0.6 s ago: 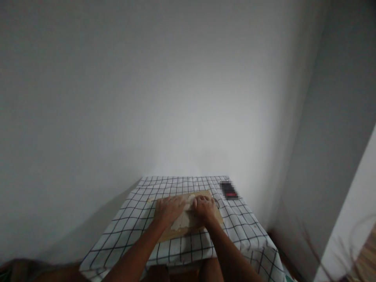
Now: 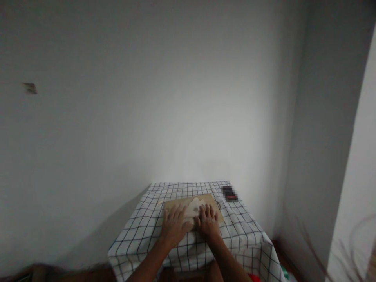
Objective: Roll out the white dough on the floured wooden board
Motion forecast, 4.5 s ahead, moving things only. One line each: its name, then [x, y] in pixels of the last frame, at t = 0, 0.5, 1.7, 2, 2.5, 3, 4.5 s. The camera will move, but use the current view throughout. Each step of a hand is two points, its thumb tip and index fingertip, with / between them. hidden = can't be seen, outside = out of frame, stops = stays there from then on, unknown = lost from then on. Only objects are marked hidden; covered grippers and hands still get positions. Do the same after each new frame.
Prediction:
wooden rolling pin: [192, 220] [191, 219] [192, 204] [193, 202] [192, 199] [193, 200] [191, 209]
left hand: [188, 222]/[188, 208] [188, 223]/[187, 209] [191, 200]/[190, 200] [190, 195]/[188, 197] [191, 190]/[188, 192] [190, 191]/[188, 192] [189, 212]/[190, 204]
right hand: [198, 217]/[201, 208] [196, 218]/[201, 207] [198, 196]/[201, 199] [198, 192]/[202, 195] [199, 188]/[202, 189] [199, 190]/[203, 191] [200, 208]/[200, 204]

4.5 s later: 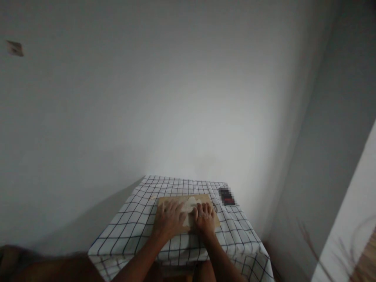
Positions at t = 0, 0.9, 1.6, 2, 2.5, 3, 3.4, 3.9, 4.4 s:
wooden rolling pin: [187, 209] [187, 225] [187, 231] [188, 229] [188, 217] [189, 207] [188, 202] stops
left hand: [184, 213]/[185, 204] [183, 225]/[181, 214] [184, 234]/[181, 219] [185, 229]/[182, 217] [187, 216]/[185, 209] [187, 201]/[185, 200] [187, 189]/[182, 194] [188, 182]/[182, 186] [186, 188]/[183, 191]
right hand: [196, 210]/[197, 205] [196, 221]/[197, 217] [195, 228]/[196, 221] [195, 225]/[196, 215] [194, 212]/[196, 206] [195, 201]/[196, 202] [194, 191]/[197, 196] [195, 186]/[197, 189] [196, 190]/[197, 191]

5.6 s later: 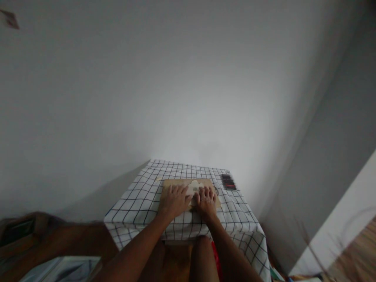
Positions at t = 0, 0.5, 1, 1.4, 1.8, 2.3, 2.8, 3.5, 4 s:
wooden rolling pin: [192, 196] [191, 207] [191, 209] [192, 204] [192, 193] [190, 186] [188, 182] [190, 183] [190, 186]
left hand: [190, 196]/[189, 188] [191, 212]/[189, 195] [191, 218]/[189, 200] [191, 209]/[190, 195] [189, 193]/[190, 187] [191, 178]/[188, 176] [190, 168]/[187, 170] [189, 175]/[186, 175] [187, 182]/[187, 182]
right hand: [198, 195]/[200, 188] [195, 207]/[202, 194] [196, 213]/[202, 199] [197, 203]/[201, 194] [196, 192]/[198, 187] [194, 177]/[197, 176] [193, 168]/[196, 171] [196, 175]/[198, 177] unknown

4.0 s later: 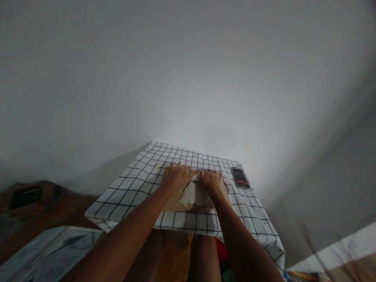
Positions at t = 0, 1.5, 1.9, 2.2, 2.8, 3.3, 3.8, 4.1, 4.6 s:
wooden rolling pin: [196, 178] [196, 203] [194, 206] [195, 205] [198, 195] [198, 186] [198, 181] [196, 177] [195, 174]
left hand: [192, 173]/[192, 172] [195, 211]/[192, 191] [194, 215]/[192, 195] [196, 214]/[191, 196] [198, 200]/[197, 187] [198, 183]/[194, 182] [197, 174]/[195, 174] [198, 165]/[193, 168] [197, 163]/[193, 164]

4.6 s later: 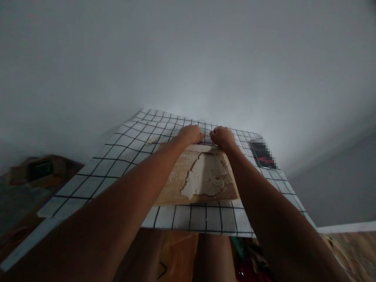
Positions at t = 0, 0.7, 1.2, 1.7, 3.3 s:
wooden rolling pin: [201, 149] [203, 154] [209, 166] [211, 181] [210, 170]
left hand: [204, 135]/[198, 136] [202, 139]/[197, 141] [206, 157]/[204, 153] [208, 186]/[207, 168] [208, 163]/[203, 159]
right hand: [213, 132]/[215, 134] [215, 142]/[218, 141] [220, 159]/[217, 158] [220, 189]/[224, 171] [218, 175]/[213, 165]

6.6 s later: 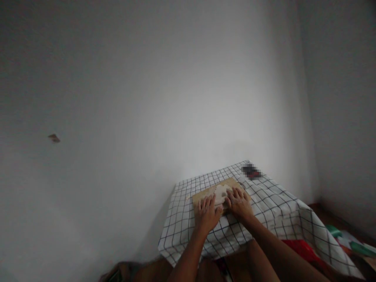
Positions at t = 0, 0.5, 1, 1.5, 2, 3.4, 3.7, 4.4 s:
wooden rolling pin: [221, 201] [223, 205] [221, 197] [219, 192] [217, 188] [221, 194] [223, 196] [224, 206]
left hand: [221, 207]/[216, 195] [221, 208]/[217, 197] [218, 197]/[217, 192] [216, 185]/[215, 184] [213, 175]/[212, 178] [218, 190]/[216, 188] [221, 197]/[217, 190] [223, 209]/[220, 198]
right hand: [229, 199]/[228, 191] [229, 201]/[229, 193] [225, 191]/[227, 187] [221, 180]/[224, 181] [217, 174]/[222, 174] [225, 185]/[227, 185] [228, 191]/[227, 186] [230, 203]/[230, 194]

